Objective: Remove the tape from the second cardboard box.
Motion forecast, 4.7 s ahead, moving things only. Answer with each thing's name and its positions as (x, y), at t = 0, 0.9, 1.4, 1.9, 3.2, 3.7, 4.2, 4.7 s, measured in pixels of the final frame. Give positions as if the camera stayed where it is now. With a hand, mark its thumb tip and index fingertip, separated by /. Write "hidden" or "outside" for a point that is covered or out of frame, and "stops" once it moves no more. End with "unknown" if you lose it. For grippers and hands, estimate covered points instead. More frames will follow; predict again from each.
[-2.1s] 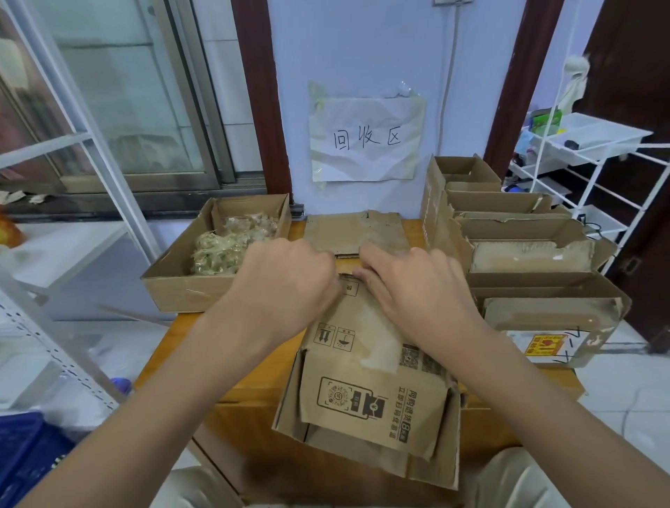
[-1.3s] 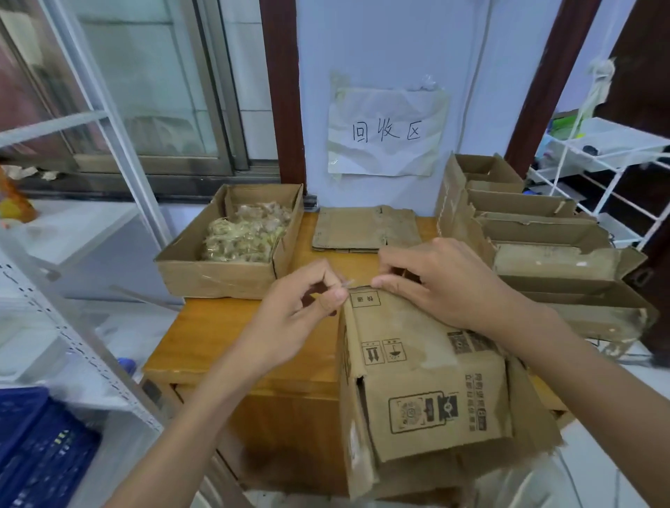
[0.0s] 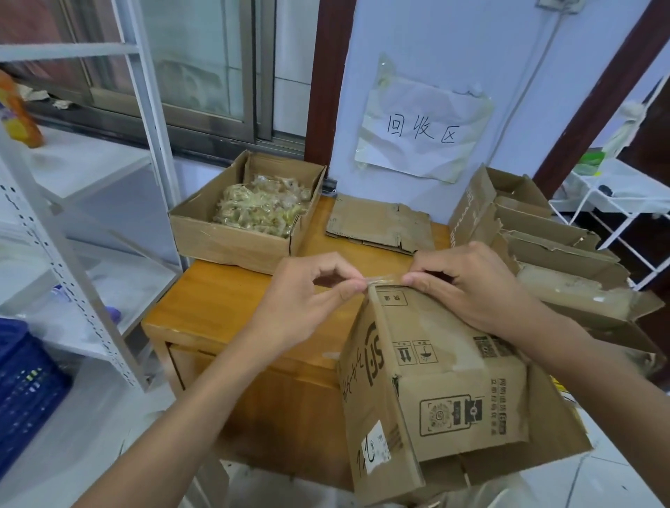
SF Express cardboard box: (434, 385) (437, 384) (377, 333) (389, 330) (380, 324) (379, 324) (378, 324) (371, 320)
strip of clear packing tape: (377, 281) (378, 273) (443, 271) (459, 299) (447, 299) (450, 304) (446, 305) (447, 313)
left hand: (362, 283)/(365, 284) (363, 272)/(363, 275) (490, 339)/(445, 276) (438, 340)/(440, 275) (426, 339)/(425, 282) (424, 339)/(424, 282) (422, 339)/(424, 281) (418, 338)/(422, 281)
right hand: (402, 269)/(414, 286) (417, 286)/(419, 286) (450, 265)/(448, 285) (459, 327)/(460, 304) (445, 308)/(440, 298) (442, 318)/(429, 297) (448, 314)/(459, 320) (441, 321)/(432, 312)

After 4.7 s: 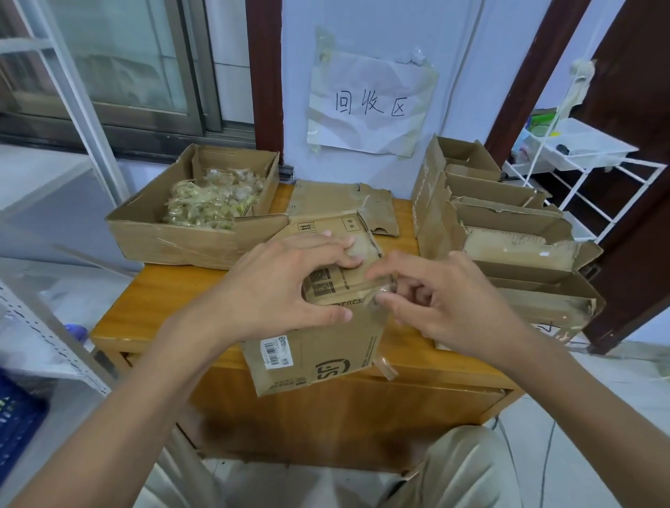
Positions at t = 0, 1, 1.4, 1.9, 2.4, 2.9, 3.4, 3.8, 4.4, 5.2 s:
SF Express cardboard box: (312, 302) (327, 302) (329, 303) (329, 307) (330, 298) (330, 290) (328, 290) (327, 291) (325, 294) (323, 299)
strip of clear packing tape: (383, 285) (408, 289) (411, 288) (421, 285) (415, 278) (413, 281) (416, 281) (410, 281) (409, 287) (406, 287)
left hand: (356, 313)/(362, 256) (381, 312)/(367, 265) (379, 311)/(369, 263) (380, 313)/(368, 266) (383, 311)/(375, 256) (392, 303)/(379, 247) (365, 336)/(349, 292) (352, 314)/(346, 286) (355, 317)/(343, 292) (358, 299)/(344, 283)
right hand: (378, 294)/(369, 286) (395, 301)/(413, 282) (391, 301)/(409, 298) (411, 296)/(440, 323) (389, 246)/(410, 266) (373, 247)/(371, 229) (379, 240)/(375, 231) (377, 249)/(380, 251) (371, 249)/(373, 255) (348, 243)/(353, 244)

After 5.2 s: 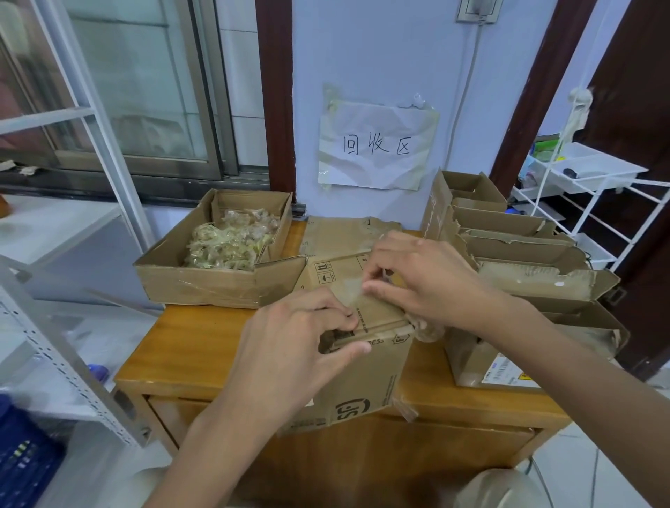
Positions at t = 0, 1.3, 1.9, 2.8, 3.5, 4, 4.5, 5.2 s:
SF Express cardboard box: (340, 340) (340, 326) (337, 312) (345, 338) stops
strip of clear packing tape: (421, 325) (417, 316) (414, 293) (425, 296) (416, 287) (420, 287) (409, 295) (425, 312)
left hand: (374, 340)/(359, 323) (372, 344)/(360, 337) (373, 345)/(367, 347) (390, 288)/(392, 270) (367, 260)/(387, 256) (366, 272)/(384, 269) (347, 262)/(371, 274) (326, 251)/(347, 244)
right hand: (361, 284)/(367, 283) (374, 279)/(380, 283) (411, 255)/(410, 266) (427, 270)/(419, 279) (424, 259)/(416, 275) (425, 251)/(420, 264) (378, 278)/(376, 264) (375, 277)/(370, 277)

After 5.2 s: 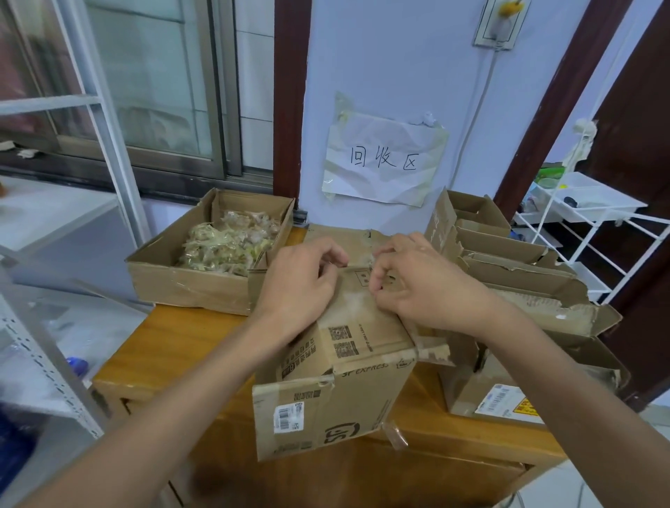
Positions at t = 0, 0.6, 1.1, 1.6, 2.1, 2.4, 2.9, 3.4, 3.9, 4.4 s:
SF Express cardboard box: (335, 356) (338, 356) (335, 358) (337, 358) (339, 359) (337, 362) (341, 365) (346, 365) (343, 370) (346, 375)
strip of clear packing tape: (424, 337) (424, 335) (423, 337) (425, 339) (423, 330) (419, 313) (417, 306) (424, 312) (418, 311) (428, 330)
left hand: (326, 265)/(348, 260) (330, 263)/(344, 256) (335, 268)/(344, 263) (343, 262)/(343, 258) (364, 269)/(351, 261) (365, 283)/(354, 268) (364, 279)/(355, 269) (366, 277)/(363, 266) (359, 282)/(363, 273) (373, 287)/(364, 270)
right hand: (374, 296)/(369, 296) (360, 301)/(358, 293) (364, 302)/(367, 304) (362, 296)/(366, 299) (367, 298)/(398, 279) (380, 328)/(405, 277) (397, 287)/(391, 240) (423, 278)/(408, 272) (401, 261)/(398, 281) (391, 260)/(390, 282)

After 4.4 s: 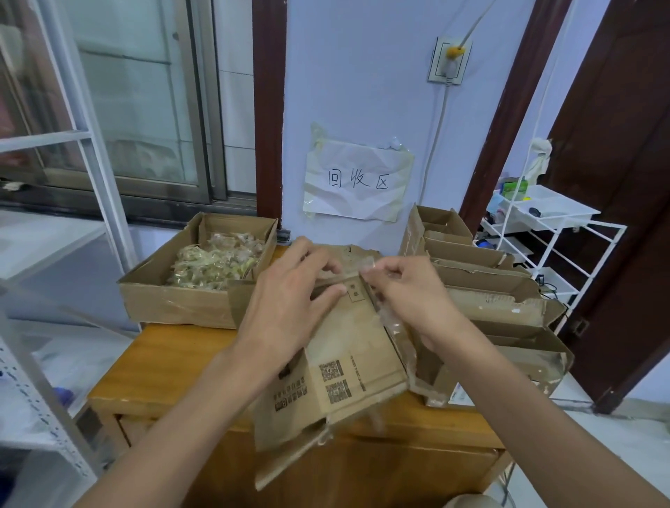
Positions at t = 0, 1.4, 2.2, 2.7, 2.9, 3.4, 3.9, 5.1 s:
SF Express cardboard box: (325, 367) (289, 360) (308, 355) (310, 353) (307, 352) (333, 335) (328, 339) (314, 350)
strip of clear packing tape: (396, 325) (378, 374) (364, 365) (364, 355) (363, 350) (362, 356) (368, 346) (378, 344)
left hand: (345, 290)/(337, 275) (323, 372)/(317, 335) (283, 355)/(274, 319) (278, 337)/(271, 302) (273, 329)/(275, 300) (334, 348)/(272, 285) (315, 352)/(272, 281) (343, 347)/(311, 277)
right hand: (361, 266)/(361, 286) (388, 353)/(368, 364) (380, 346)/(368, 363) (370, 359)/(362, 367) (384, 342)/(371, 351) (372, 358)/(351, 367) (384, 342)/(373, 356) (386, 344)/(388, 368)

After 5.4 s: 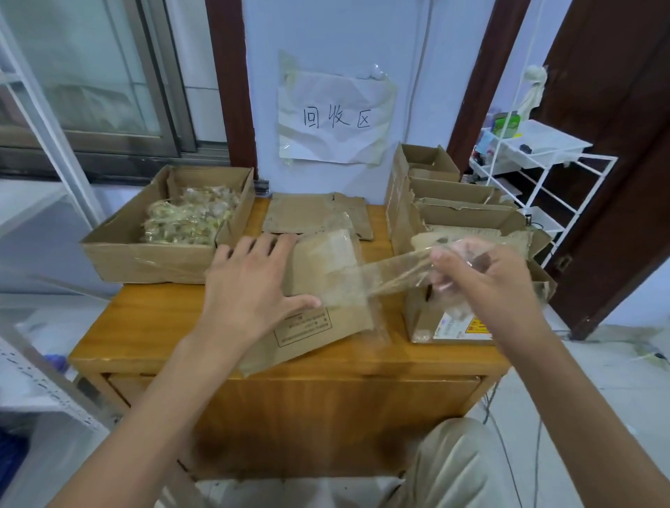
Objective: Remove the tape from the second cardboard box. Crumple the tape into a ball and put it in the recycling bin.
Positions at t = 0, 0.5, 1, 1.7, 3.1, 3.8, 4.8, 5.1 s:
SF Express cardboard box: (301, 299) (303, 297) (267, 283) (289, 270) (302, 283) stops
strip of clear packing tape: (408, 274) (450, 271) (521, 240) (365, 256) (338, 399) (337, 367) (338, 376) (339, 358)
left hand: (328, 299)/(291, 231) (330, 293)/(295, 230) (296, 283)/(275, 245) (309, 263)/(305, 245) (339, 387)/(340, 374) (303, 350)/(321, 335) (345, 349)/(333, 339) (337, 355)/(321, 346)
right hand: (436, 249)/(433, 270) (473, 263)/(474, 282) (514, 212)/(511, 244) (370, 222)/(361, 227) (339, 377)/(328, 366) (367, 369)/(344, 334) (355, 356)/(338, 320) (363, 329)/(343, 308)

